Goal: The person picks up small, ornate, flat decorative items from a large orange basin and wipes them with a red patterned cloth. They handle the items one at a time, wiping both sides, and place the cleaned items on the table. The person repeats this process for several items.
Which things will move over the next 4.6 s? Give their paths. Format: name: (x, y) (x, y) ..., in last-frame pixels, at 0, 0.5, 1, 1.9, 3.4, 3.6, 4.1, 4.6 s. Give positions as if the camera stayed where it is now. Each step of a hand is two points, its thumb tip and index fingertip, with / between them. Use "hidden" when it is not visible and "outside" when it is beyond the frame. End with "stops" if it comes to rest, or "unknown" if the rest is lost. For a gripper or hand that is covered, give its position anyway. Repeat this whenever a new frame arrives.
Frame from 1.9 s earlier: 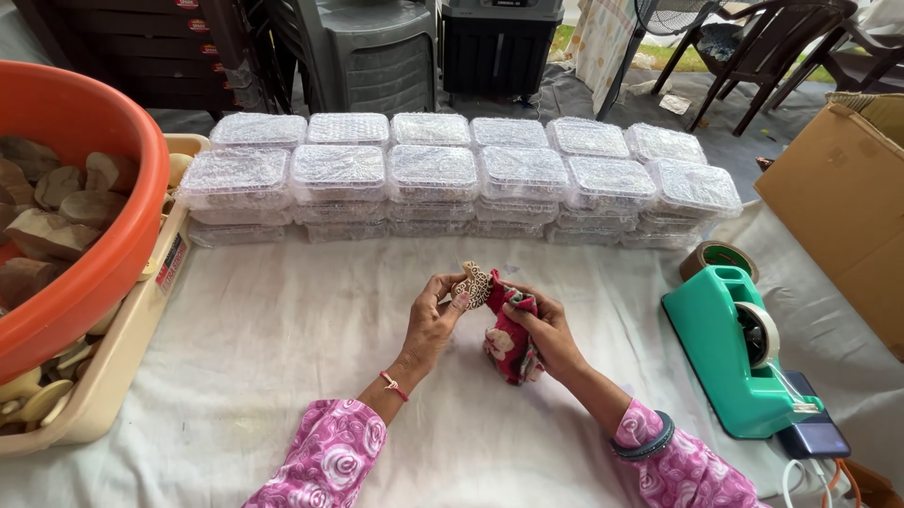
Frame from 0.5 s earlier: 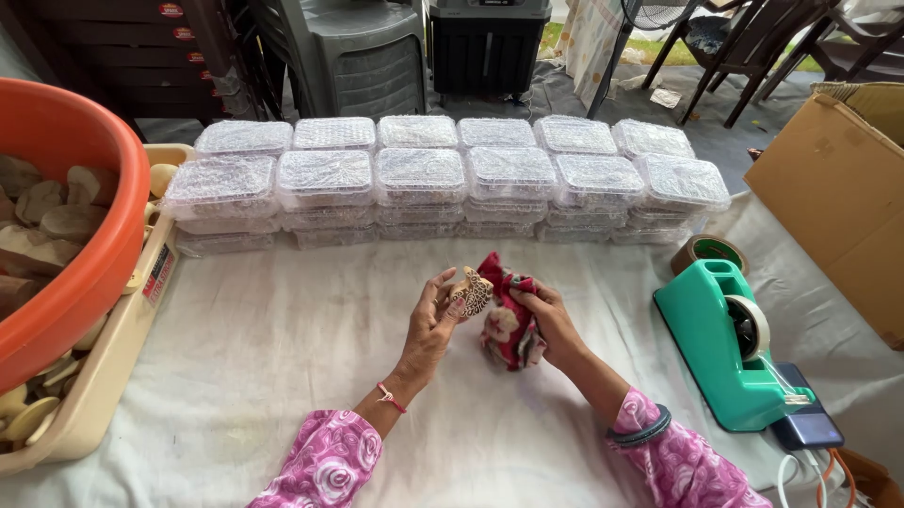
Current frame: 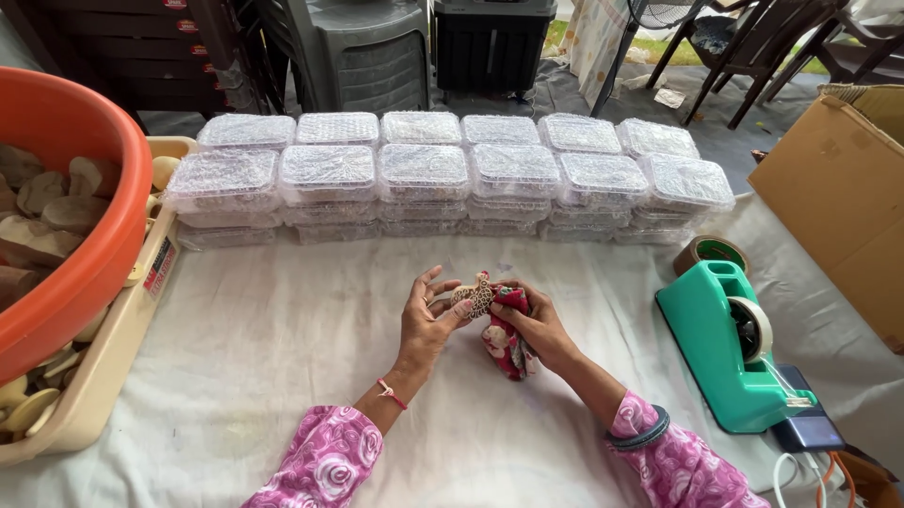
red patterned cloth: (506, 334) (505, 336) (509, 319) (532, 331) (501, 349) (501, 349) (501, 349) (518, 353)
bird-shaped carved wooden block: (473, 296) (468, 291) (471, 300) (476, 317) (459, 291) (474, 297) (520, 295) (565, 305)
left hand: (467, 301)/(443, 266) (450, 292)/(453, 274) (453, 293)/(460, 276) (464, 304)/(457, 275) (442, 285)/(446, 272) (456, 292)/(460, 278) (491, 323)/(475, 289) (507, 351)/(504, 322)
right hand: (495, 306)/(488, 288) (505, 310)/(490, 288) (514, 295)/(502, 278) (531, 304)/(508, 299) (504, 298)/(503, 278) (503, 300)/(498, 282) (542, 282)/(535, 276) (583, 296)/(574, 293)

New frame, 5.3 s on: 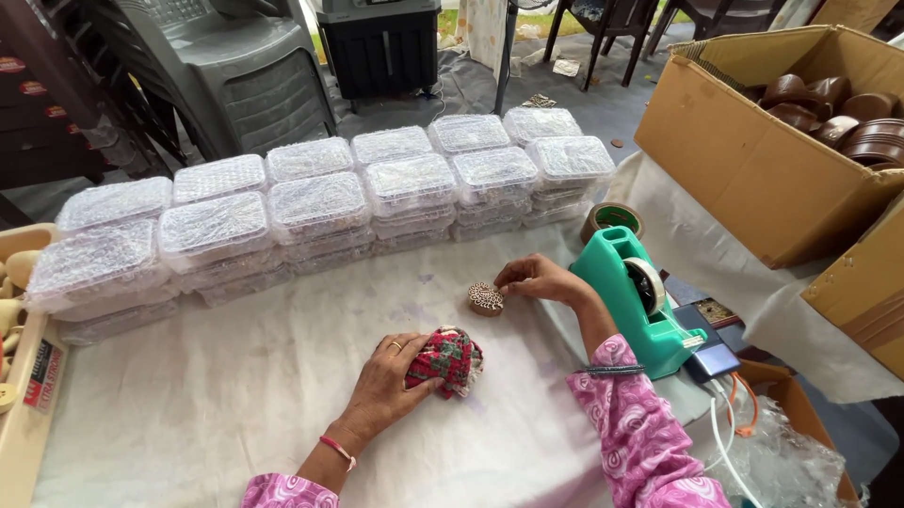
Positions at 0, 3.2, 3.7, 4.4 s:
red patterned cloth: (446, 361) (396, 357) (437, 280) (400, 344)
round flower-carved wooden block: hidden hidden (366, 334) (390, 357)
left hand: (440, 384)/(429, 337) (85, 262)/(96, 226) (362, 346)/(374, 334) (423, 376)/(380, 306)
right hand: (503, 293)/(494, 287) (414, 367)/(392, 337) (449, 281)/(448, 260) (426, 356)/(407, 339)

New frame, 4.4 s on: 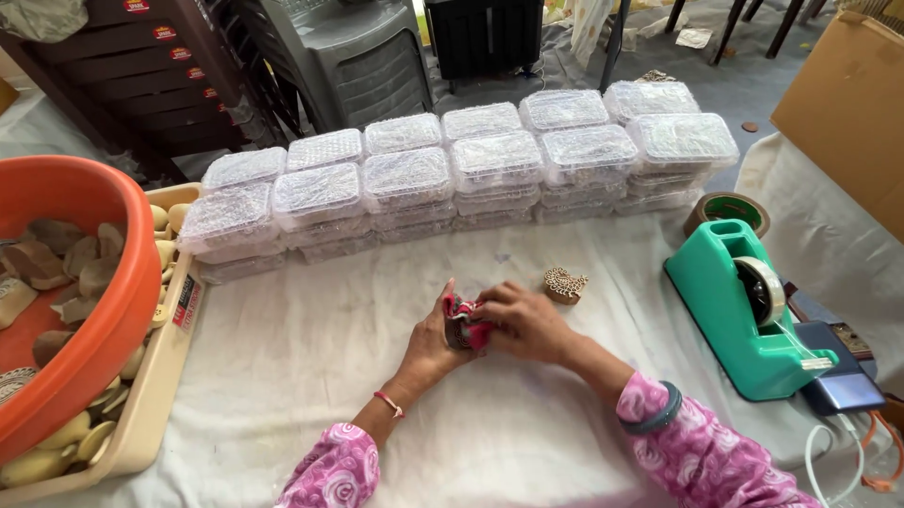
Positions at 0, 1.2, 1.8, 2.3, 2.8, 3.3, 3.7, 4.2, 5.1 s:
red patterned cloth: (468, 320) (478, 305) (520, 301) (502, 341) (500, 328) (495, 303) (473, 311) (493, 294) (491, 305)
round flower-carved wooden block: (456, 332) (474, 331) (465, 312) (463, 314) (471, 307) (463, 308) (448, 301) (470, 320) (479, 317)
left hand: (487, 354)/(452, 280) (491, 358)/(449, 271) (484, 335)/(433, 262) (479, 341)/(453, 270) (479, 336)/(450, 268) (459, 315)/(463, 279) (439, 298)/(435, 280) (463, 316)/(470, 297) (458, 307)/(462, 291)
right hand: (492, 335)/(475, 317) (495, 324)/(479, 309) (515, 298)/(511, 287) (490, 327)/(474, 292) (481, 337)/(480, 284) (496, 315)/(489, 285) (493, 340)/(467, 304) (499, 304)/(496, 282) (481, 340)/(481, 294)

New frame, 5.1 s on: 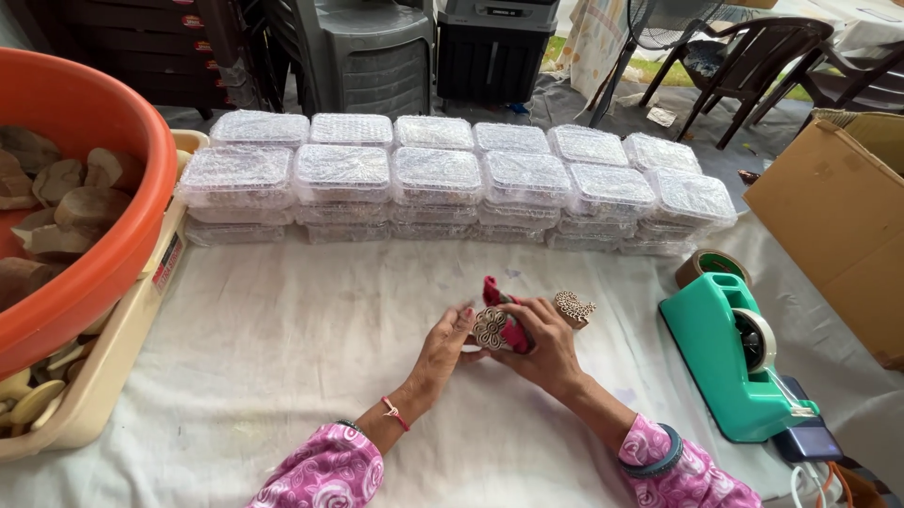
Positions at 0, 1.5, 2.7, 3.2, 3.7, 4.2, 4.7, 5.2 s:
red patterned cloth: (508, 319) (500, 297) (503, 312) (497, 306) (475, 332) (494, 307) (505, 316) (495, 305)
round flower-carved wooden block: (492, 329) (490, 331) (485, 324) (479, 320) (451, 310) (474, 324) (483, 322) (473, 319)
left hand: (473, 316)/(472, 302) (483, 322)/(480, 300) (479, 320)/(491, 327) (472, 315)/(477, 304) (445, 308)/(452, 303) (463, 312)/(471, 305) (493, 339)/(483, 307) (473, 327)/(475, 297)
right hand: (492, 352)/(502, 306) (513, 318)/(507, 296) (488, 349)/(497, 302) (499, 333)/(494, 305) (490, 368)/(470, 343) (495, 346)/(493, 304) stops

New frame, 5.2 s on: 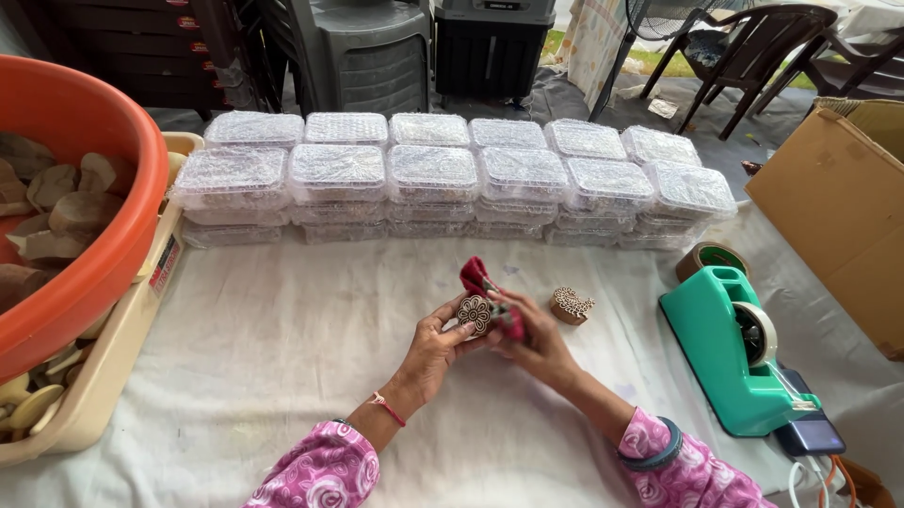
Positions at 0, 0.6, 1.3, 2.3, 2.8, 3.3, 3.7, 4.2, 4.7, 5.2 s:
red patterned cloth: (494, 301) (471, 330) (493, 316) (495, 320) (506, 308) (510, 315) (493, 314) (511, 320) stops
round flower-carved wooden block: (473, 315) (448, 302) (471, 316) (469, 315) (465, 314) (484, 326) (464, 318) (477, 321) (486, 342) (483, 320)
left hand: (472, 323)/(475, 293) (444, 306)/(443, 294) (480, 320)/(478, 307) (466, 314)/(473, 295) (473, 330)/(465, 281) (489, 349)/(469, 276) (472, 320)/(469, 297) (469, 330)/(465, 292) (479, 337)/(479, 318) (472, 323)/(473, 310)
right hand: (494, 342)/(493, 293) (485, 363)/(467, 342) (489, 342)/(490, 308) (501, 350)/(492, 320) (514, 320)/(514, 299) (513, 310)/(503, 305) (500, 342)/(496, 314) (507, 312)/(504, 303) (502, 314)/(495, 311) (498, 325)/(495, 298)

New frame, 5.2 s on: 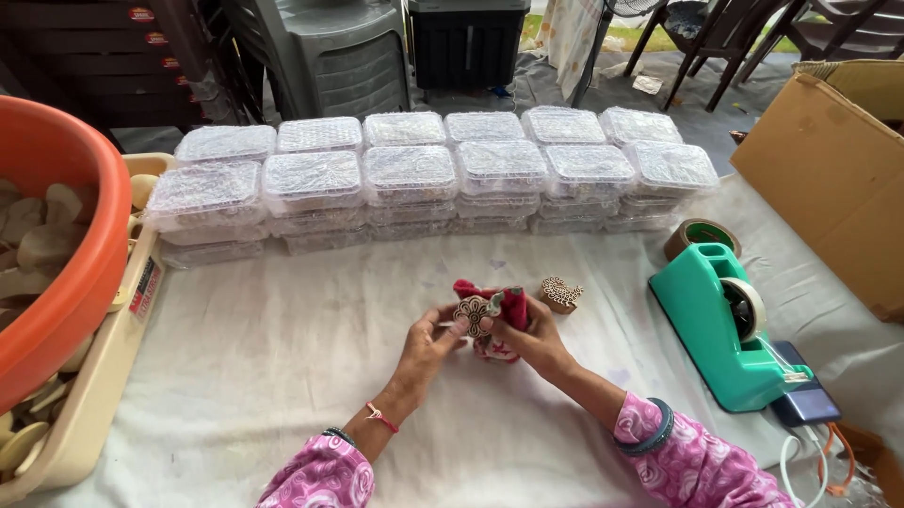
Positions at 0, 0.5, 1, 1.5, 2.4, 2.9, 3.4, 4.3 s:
red patterned cloth: (503, 316) (501, 315) (498, 298) (482, 315) (480, 314) (488, 306) (465, 337) (468, 334)
round flower-carved wooden block: (473, 316) (476, 328) (469, 323) (444, 313) (462, 326) (472, 328) (438, 321) (446, 322)
left hand: (462, 320)/(463, 307) (465, 329)/(474, 307) (461, 324)/(462, 303) (431, 306)/(440, 293) (449, 312)/(458, 310) (467, 322)/(475, 317) (424, 297)/(457, 309) (467, 343)/(443, 279)
right hand: (487, 321)/(483, 294) (494, 307)/(482, 300) (499, 327)/(494, 290) (503, 335)/(482, 318) (470, 355)/(467, 297) (492, 320)/(483, 298) (483, 357)/(456, 337) (486, 350)/(461, 330)

